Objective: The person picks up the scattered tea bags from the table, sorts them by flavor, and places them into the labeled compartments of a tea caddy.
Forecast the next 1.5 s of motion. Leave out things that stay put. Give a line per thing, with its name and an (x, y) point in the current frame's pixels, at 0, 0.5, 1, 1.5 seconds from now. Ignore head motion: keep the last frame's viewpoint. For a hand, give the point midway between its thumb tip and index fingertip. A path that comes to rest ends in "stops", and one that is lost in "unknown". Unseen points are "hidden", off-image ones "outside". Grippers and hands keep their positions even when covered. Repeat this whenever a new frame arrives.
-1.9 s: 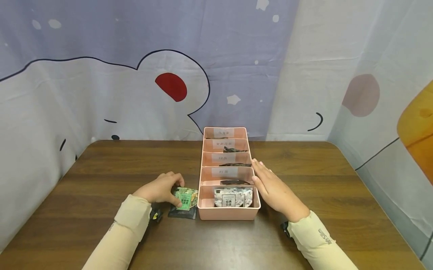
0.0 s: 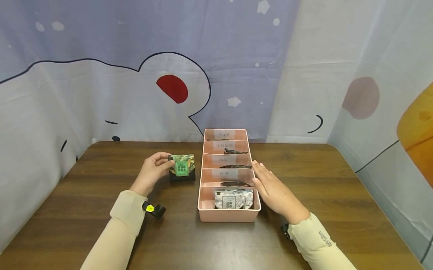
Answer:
green and black tea bag: (182, 167) (185, 155) (190, 138) (200, 126)
left hand: (173, 159) (174, 147) (178, 131) (188, 121)

